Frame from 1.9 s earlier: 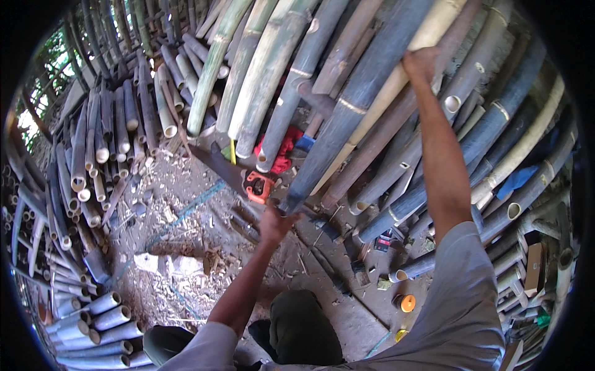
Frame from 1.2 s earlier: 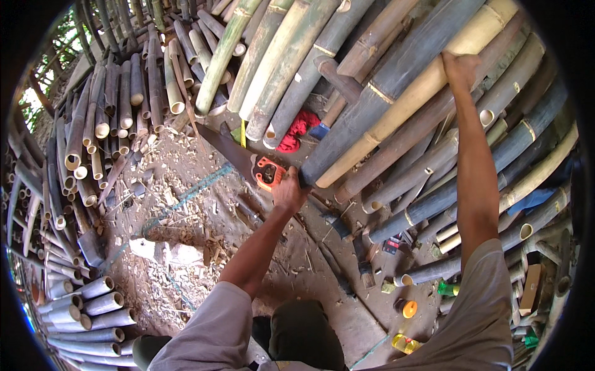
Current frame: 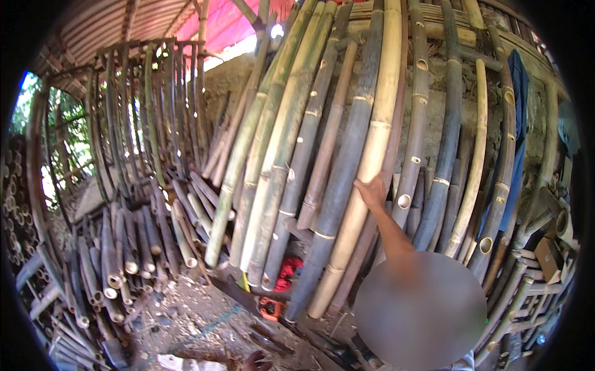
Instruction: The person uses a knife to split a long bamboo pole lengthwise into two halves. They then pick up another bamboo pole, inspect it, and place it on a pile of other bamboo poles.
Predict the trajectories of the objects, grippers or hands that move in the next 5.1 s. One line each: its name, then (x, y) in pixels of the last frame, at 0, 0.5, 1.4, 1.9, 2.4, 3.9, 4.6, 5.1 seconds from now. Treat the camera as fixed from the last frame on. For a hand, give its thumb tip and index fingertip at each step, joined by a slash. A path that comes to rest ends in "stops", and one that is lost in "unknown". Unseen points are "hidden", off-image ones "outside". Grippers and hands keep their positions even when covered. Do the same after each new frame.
grey bamboo pole with cut holes: (413, 162) (413, 162) (409, 159) (413, 164) (427, 169) stops
left hand: (271, 364)/(262, 353) outside outside outside outside outside outside outside
right hand: (355, 182)/(380, 173) (365, 190)/(387, 189) (385, 204)/(410, 190) (397, 204)/(408, 202) (370, 195)/(378, 199) (316, 368)/(323, 365) (192, 331)/(203, 324) (116, 283)/(128, 286)

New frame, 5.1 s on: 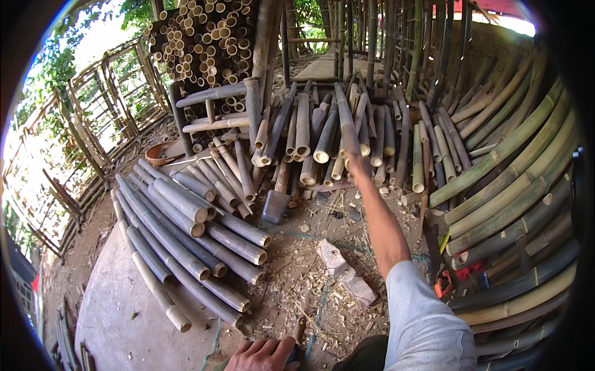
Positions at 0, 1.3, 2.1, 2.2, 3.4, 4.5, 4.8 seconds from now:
dark brown bamboo pole with cut holes: (348, 128) (445, 319) (529, 308) (552, 280) (566, 220) hidden hidden
left hand: (289, 365)/(287, 345) (421, 225)/(422, 238) unknown

